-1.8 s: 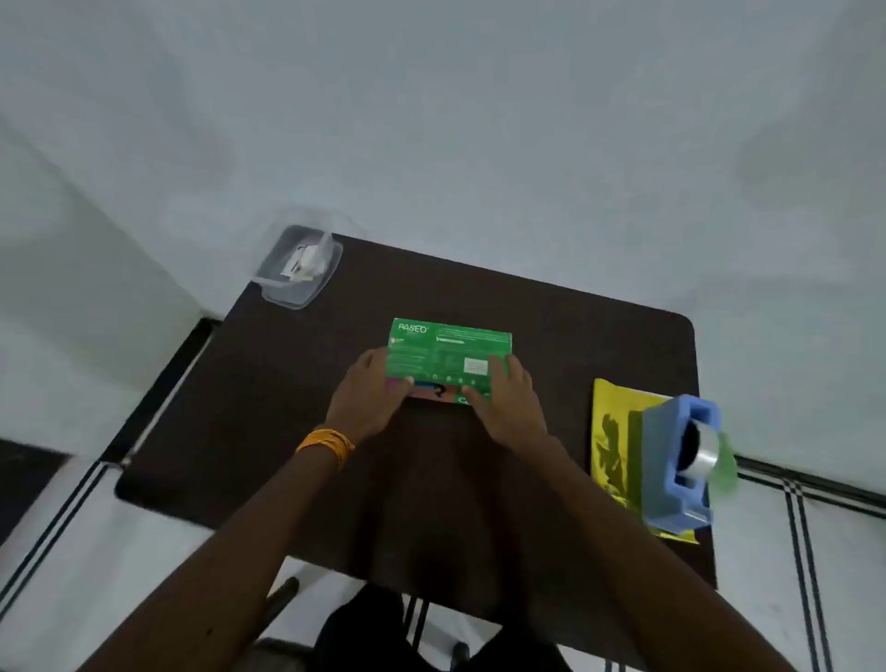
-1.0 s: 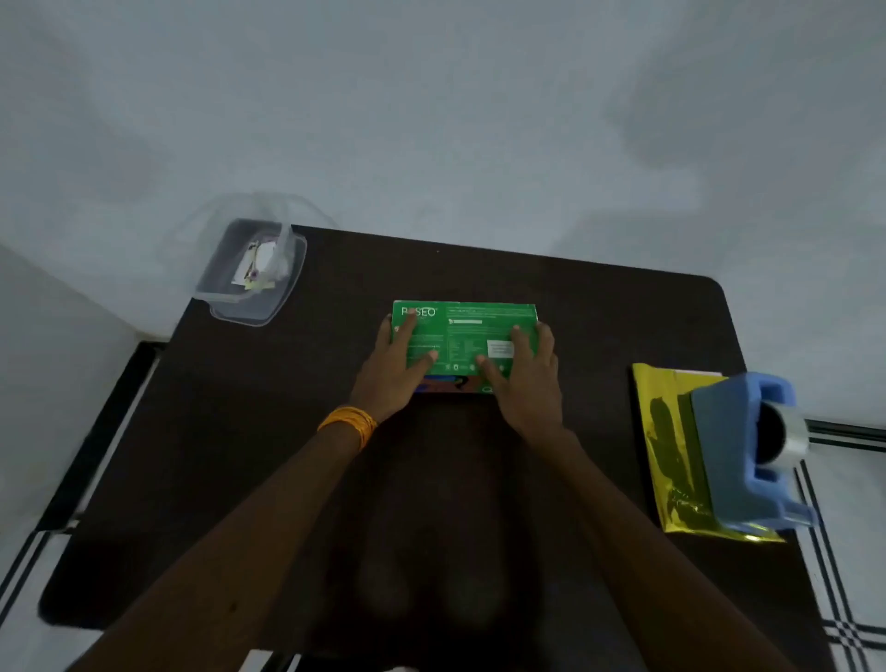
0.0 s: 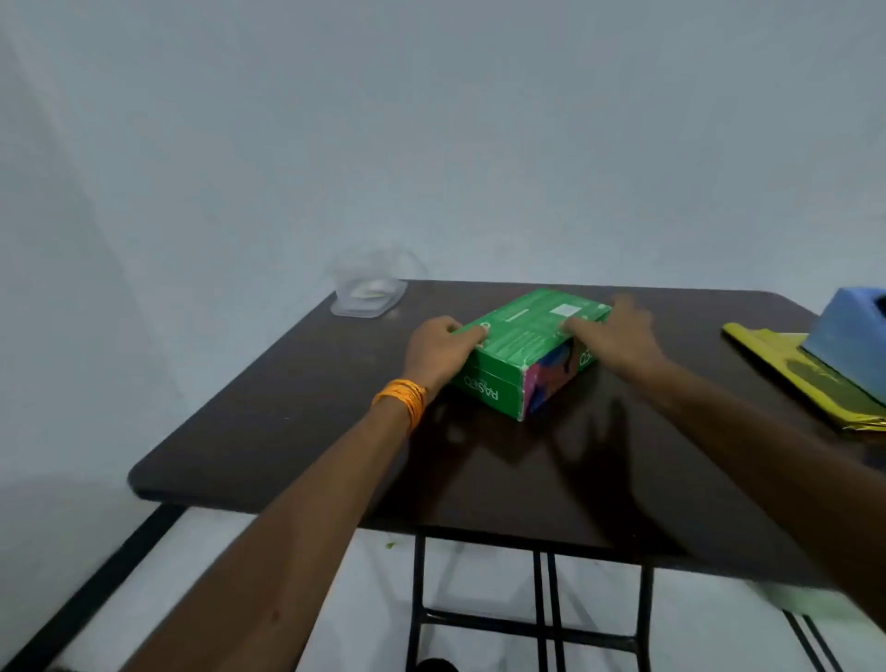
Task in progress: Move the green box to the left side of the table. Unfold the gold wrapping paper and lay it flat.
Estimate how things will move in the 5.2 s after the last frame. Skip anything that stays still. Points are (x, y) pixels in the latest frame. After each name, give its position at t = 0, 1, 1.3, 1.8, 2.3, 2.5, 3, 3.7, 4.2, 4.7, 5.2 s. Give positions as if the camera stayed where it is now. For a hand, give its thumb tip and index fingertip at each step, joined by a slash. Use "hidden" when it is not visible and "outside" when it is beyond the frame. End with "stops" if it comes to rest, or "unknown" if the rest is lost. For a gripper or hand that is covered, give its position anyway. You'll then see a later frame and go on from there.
green Paseo tissue box: (532, 349) (340, 354) (318, 355) stops
gold foil wrapping paper: (814, 377) (814, 377) (814, 377) (814, 377) (805, 362) (773, 370) (627, 362) (544, 327) (535, 358) (551, 350) (603, 310)
blue tape dispenser: (854, 339) (854, 339) (854, 339) (854, 339) (885, 353) (871, 356) (811, 353) (820, 354) stops
left hand: (486, 327)/(471, 344) (259, 351)/(241, 345) (422, 331)/(398, 299) (818, 368)/(759, 341) (812, 384)/(819, 388) (749, 380)/(762, 387) (600, 373)/(587, 358) (494, 353)/(495, 359) (463, 334)/(454, 340) (444, 360)/(440, 344) (444, 349)/(447, 341)
right hand: (557, 324)/(592, 312) (314, 347)/(322, 348) (505, 339)/(535, 314) outside outside (879, 365)/outside (813, 366)/outside (649, 334)/(658, 358) (625, 347)/(641, 346) (632, 315)/(645, 324) (733, 342)/(684, 304)

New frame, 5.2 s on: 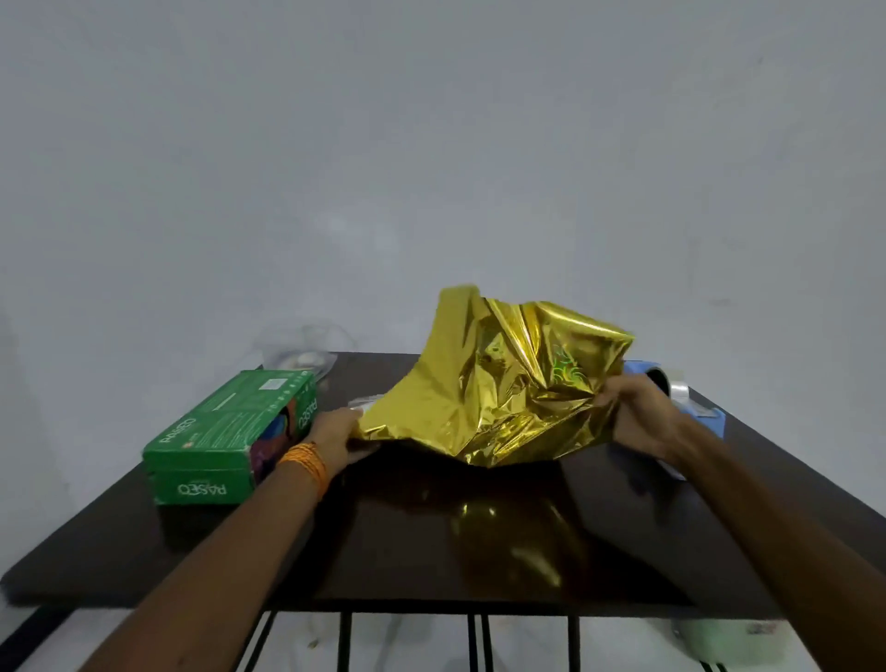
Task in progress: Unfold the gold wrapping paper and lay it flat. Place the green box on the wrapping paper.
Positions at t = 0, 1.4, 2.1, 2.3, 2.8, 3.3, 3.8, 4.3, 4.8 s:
green Paseo tissue box: (233, 434) (233, 434) (233, 434) (233, 434) (233, 434) (272, 420) (452, 417) (469, 425) (472, 434)
gold foil wrapping paper: (501, 385) (468, 507) (472, 493) (470, 493) (470, 507) (470, 507) (470, 507) (470, 507) (481, 507)
left hand: (368, 421)/(370, 414) (451, 459)/(418, 455) (449, 454)/(419, 446) (447, 451)/(419, 445) (373, 408)/(348, 373) (282, 439)/(210, 415) (401, 450)/(397, 397) (420, 451)/(423, 394) (380, 384)/(373, 386)
right hand: (595, 411)/(561, 380) (495, 430)/(514, 415) (494, 412)/(514, 405) (493, 408)/(514, 407) (475, 389)/(493, 389) (397, 397)/(413, 400) (495, 390)/(497, 400) (519, 409)/(532, 419) (540, 396)/(540, 381)

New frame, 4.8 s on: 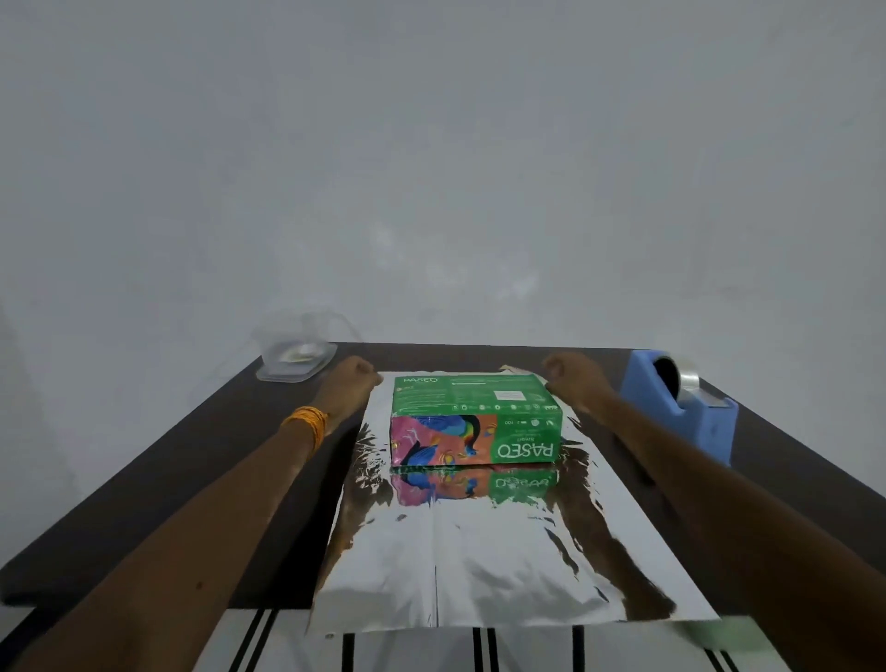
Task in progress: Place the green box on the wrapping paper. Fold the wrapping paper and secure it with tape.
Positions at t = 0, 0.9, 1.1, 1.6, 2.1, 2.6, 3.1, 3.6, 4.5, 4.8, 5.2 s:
gold foil wrapping paper: (485, 499) (483, 492) (482, 495) (490, 509) (490, 511) (478, 502) (469, 469) stops
left hand: (381, 374)/(374, 377) (396, 349)/(393, 346) (391, 337)/(378, 341) (356, 399)/(374, 393) (466, 430)/(456, 385) (458, 426)/(457, 393) (453, 401)/(454, 374) (444, 410)/(441, 392) (459, 403)/(461, 385) (443, 413)/(448, 387) (353, 394)/(369, 354)
right hand: (545, 386)/(545, 371) (531, 357)/(530, 356) (543, 354)/(543, 347) (597, 410)/(574, 415) (491, 419)/(489, 373) (482, 428)/(479, 397) (473, 402)/(470, 378) (473, 412)/(472, 393) (498, 402)/(496, 392) (491, 415)/(490, 399) (490, 419)/(491, 400)

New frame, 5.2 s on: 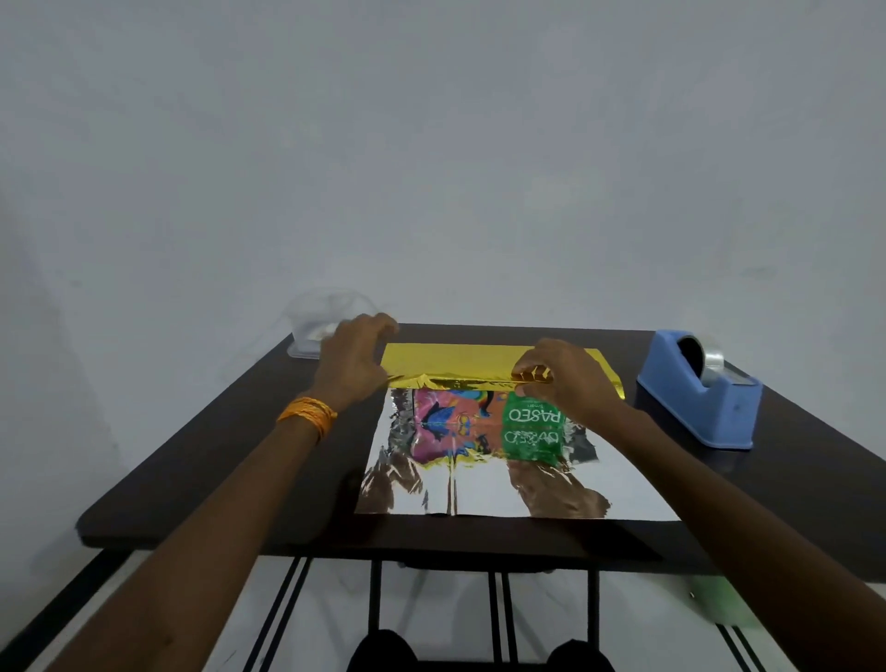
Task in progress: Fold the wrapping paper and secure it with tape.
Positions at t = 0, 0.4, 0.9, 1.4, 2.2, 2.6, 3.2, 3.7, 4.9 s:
green Paseo tissue box: (485, 400) (482, 400) (489, 398) (493, 397) (506, 400) stops
blue tape dispenser: (699, 388) (699, 388) (699, 388) (699, 388) (699, 388) (699, 388) (699, 388) (684, 384) (669, 387)
left hand: (383, 369)/(397, 331) (412, 366)/(368, 370) (439, 391)/(392, 356) (437, 395)/(421, 369) (501, 379)/(508, 365) stops
right hand: (515, 394)/(516, 376) (511, 391)/(513, 374) (513, 386)/(512, 373) (517, 388)/(516, 375) (520, 396)/(512, 380) (528, 394)/(529, 381) (531, 434)/(520, 427) (688, 381)/(751, 375) (691, 381)/(710, 378)

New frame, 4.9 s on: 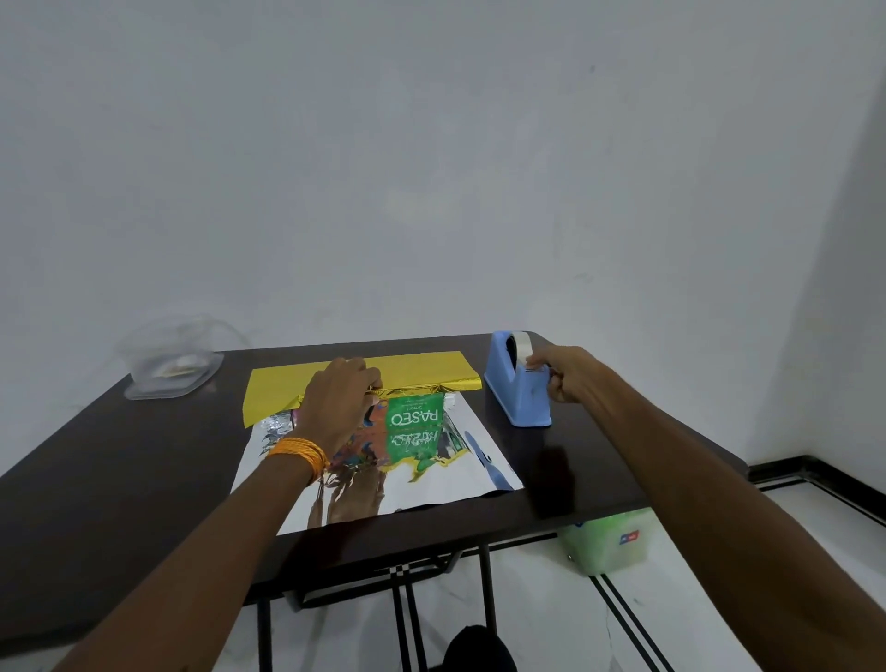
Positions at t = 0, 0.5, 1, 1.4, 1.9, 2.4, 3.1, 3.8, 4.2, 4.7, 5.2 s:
green Paseo tissue box: (382, 410) (381, 409) (381, 411) (381, 410) (383, 409) (382, 410) (372, 413) (370, 413) (370, 410) (363, 414) (370, 411)
left hand: (377, 391)/(376, 380) (374, 393)/(375, 382) (373, 393)/(374, 383) (373, 394)/(374, 386) (375, 392)/(377, 383) (377, 391)/(380, 379) (367, 392)/(376, 385) (363, 387)/(368, 393) (363, 395)/(366, 392) stops
right hand: (532, 371)/(543, 367) (520, 359)/(524, 361) (516, 371)/(522, 391) (517, 393)/(522, 408) (526, 394)/(532, 413) (505, 394)/(504, 414) (370, 405)/(371, 421) (380, 401)/(382, 414) (375, 399)/(379, 414) (367, 407)/(368, 419) (368, 406)/(375, 418)

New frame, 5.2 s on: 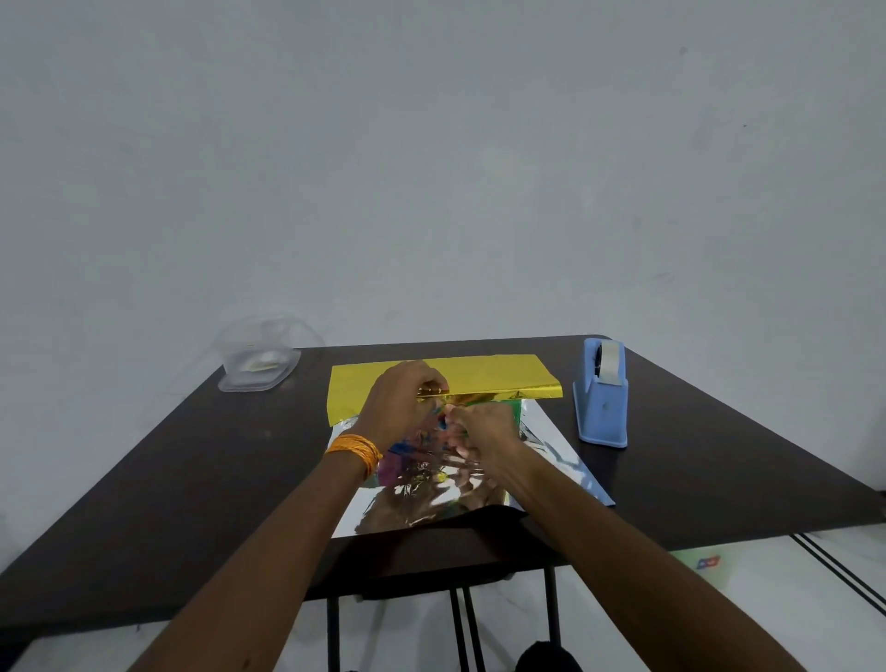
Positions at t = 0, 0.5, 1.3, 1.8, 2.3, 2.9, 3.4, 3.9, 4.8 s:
left hand: (437, 402)/(444, 390) (456, 403)/(445, 391) (450, 395)/(443, 394) (436, 413)/(441, 386) (444, 416)/(441, 382) (593, 412)/(577, 399) (624, 411)/(602, 402) (626, 411)/(600, 392) (626, 413)/(599, 394)
right hand: (444, 408)/(450, 421) (463, 421)/(491, 422) (461, 433)/(489, 420) (471, 451)/(491, 446) (466, 472)/(473, 462) (612, 369)/(621, 390) (609, 383)/(629, 396) (619, 369)/(635, 383) (619, 397)/(626, 408)

